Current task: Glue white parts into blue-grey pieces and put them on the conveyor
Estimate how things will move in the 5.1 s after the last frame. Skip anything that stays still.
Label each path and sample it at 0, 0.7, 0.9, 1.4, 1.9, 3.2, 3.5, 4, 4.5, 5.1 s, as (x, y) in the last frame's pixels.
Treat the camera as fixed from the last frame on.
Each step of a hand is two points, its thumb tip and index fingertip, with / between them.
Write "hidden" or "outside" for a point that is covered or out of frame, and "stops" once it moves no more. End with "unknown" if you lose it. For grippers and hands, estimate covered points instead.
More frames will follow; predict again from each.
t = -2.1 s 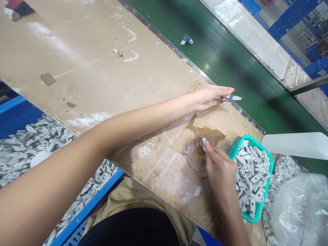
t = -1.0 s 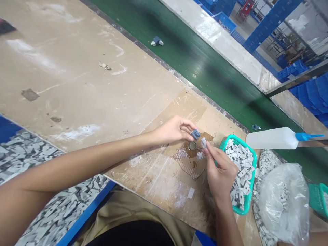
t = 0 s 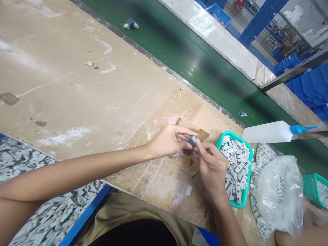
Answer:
blue-grey piece: (192, 141) (194, 119) (206, 99) (227, 80) (140, 9) stops
blue-grey piece: (242, 113) (242, 113) (242, 113) (242, 113) (242, 96) (179, 102) (182, 104) (183, 106) (192, 119) (200, 137)
small white part: (195, 139) (193, 115) (198, 96) hidden hidden hidden hidden hidden hidden hidden
small white part: hidden hidden hidden hidden (233, 140) (193, 143) (191, 142) (191, 143) (204, 140) (204, 141)
left hand: (193, 147)/(198, 138) (197, 123)/(191, 116) (198, 102)/(197, 94) (209, 83)/(208, 79) (233, 102)/(229, 98) (189, 114)/(189, 107) (191, 115)/(190, 109) (192, 114)/(192, 113) (193, 130)/(194, 123) (196, 147)/(201, 140)
right hand: (204, 150)/(193, 140) (230, 154)/(227, 147) (230, 153)/(226, 143) (231, 150)/(225, 146) (235, 142)/(229, 135) (194, 147)/(192, 143) (193, 147)/(191, 143) (193, 147)/(189, 144) (207, 146)/(206, 139) (211, 147)/(206, 141)

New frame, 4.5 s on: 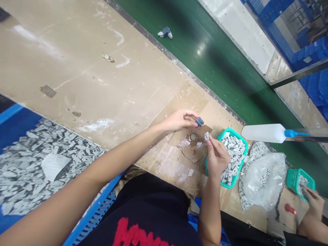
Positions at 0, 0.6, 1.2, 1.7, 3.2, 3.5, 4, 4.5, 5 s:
blue-grey piece: (199, 122) (201, 136) (201, 136) (199, 133) (198, 72) (177, 49) stops
blue-grey piece: hidden hidden hidden (262, 114) (262, 114) (262, 114) (263, 103) (240, 114) (213, 105)
small white part: hidden hidden hidden hidden hidden hidden hidden (229, 147) (203, 138)
left hand: (198, 127)/(199, 122) (200, 141)/(204, 136) (199, 138)/(206, 135) (200, 136)/(203, 133) (218, 72)/(215, 69) (230, 92)/(228, 88) (236, 102)/(235, 99) (208, 111)/(207, 107) (205, 112)/(203, 110)

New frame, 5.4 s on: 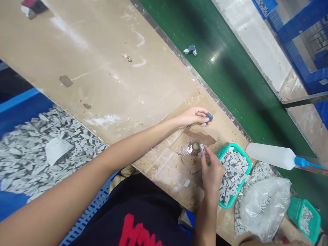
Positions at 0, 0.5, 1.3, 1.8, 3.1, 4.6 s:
blue-grey piece: (209, 118) (207, 117) (210, 125) (211, 145) (208, 133) (214, 90)
small white part: (202, 147) (198, 145) (207, 147) (215, 149) (217, 136) hidden
left hand: (210, 121)/(211, 118) (211, 123)/(213, 119) (210, 132)/(211, 128) (208, 152)/(213, 147) (215, 140)/(219, 136) (226, 100)/(228, 91)
right hand: (203, 153)/(203, 146) (198, 152)/(198, 146) (208, 154)/(209, 148) (217, 159)/(217, 150) (223, 157)/(226, 146) (230, 170)/(224, 161)

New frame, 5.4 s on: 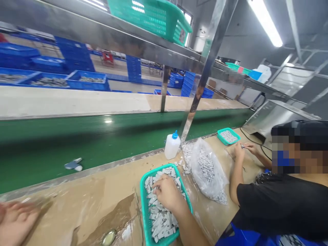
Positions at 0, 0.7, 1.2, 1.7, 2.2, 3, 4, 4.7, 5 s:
blue-grey piece: hidden (155, 141) (155, 141) (155, 141) (155, 141) (155, 141) (97, 163) (130, 216) (131, 222)
small white part: hidden hidden (146, 196) (113, 234) outside outside (104, 241) (100, 244) outside

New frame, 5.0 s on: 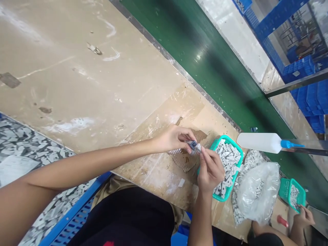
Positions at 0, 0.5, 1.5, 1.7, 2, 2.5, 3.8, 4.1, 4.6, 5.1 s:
blue-grey piece: (193, 145) (191, 146) (183, 133) (179, 130) (174, 123) (190, 77) (177, 54) stops
blue-grey piece: (254, 129) (254, 129) (254, 129) (254, 129) (254, 129) (254, 129) (263, 109) (222, 107) (175, 97) (175, 101)
small white part: (198, 147) (196, 145) (192, 130) (188, 127) (186, 121) hidden hidden hidden hidden hidden
small white part: hidden hidden hidden hidden hidden hidden (223, 160) (198, 146) (189, 143) (186, 142)
left hand: (193, 152)/(197, 144) (194, 152)/(193, 145) (191, 134)/(192, 131) (185, 132)/(187, 128) (183, 125)/(186, 121) (202, 89)/(202, 79) (223, 98)/(223, 92) (193, 98)/(193, 93) (187, 100)/(190, 91) (191, 102)/(194, 97)
right hand: (202, 155)/(202, 149) (200, 154)/(199, 147) (214, 153)/(219, 143) (230, 157)/(231, 149) (239, 170)/(239, 162) (219, 160)/(216, 153) (224, 165)/(220, 156) (201, 150)/(198, 144) (191, 150)/(188, 146) (189, 150)/(185, 144)

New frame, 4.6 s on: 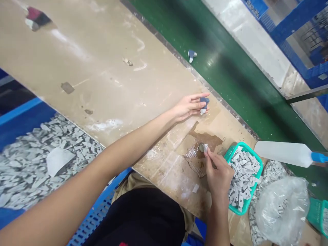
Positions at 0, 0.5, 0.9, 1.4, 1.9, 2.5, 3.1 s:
blue-grey piece: (204, 103) (206, 106) (209, 111) (217, 148) (217, 150) (219, 149) (225, 143)
small white part: (206, 148) (203, 147) (205, 147) (224, 151) (221, 150) (222, 148) (224, 144)
left hand: (206, 105)/(208, 97) (209, 107)/(212, 102) (212, 116)/(213, 111) (216, 156)/(218, 147) (218, 158)/(219, 149) (221, 156)/(220, 148) (223, 148)/(223, 141)
right hand: (208, 155)/(204, 150) (205, 154)/(202, 149) (208, 154)/(205, 149) (226, 158)/(229, 153) (224, 157)/(226, 151) (225, 159)/(227, 150) (233, 160)/(239, 147)

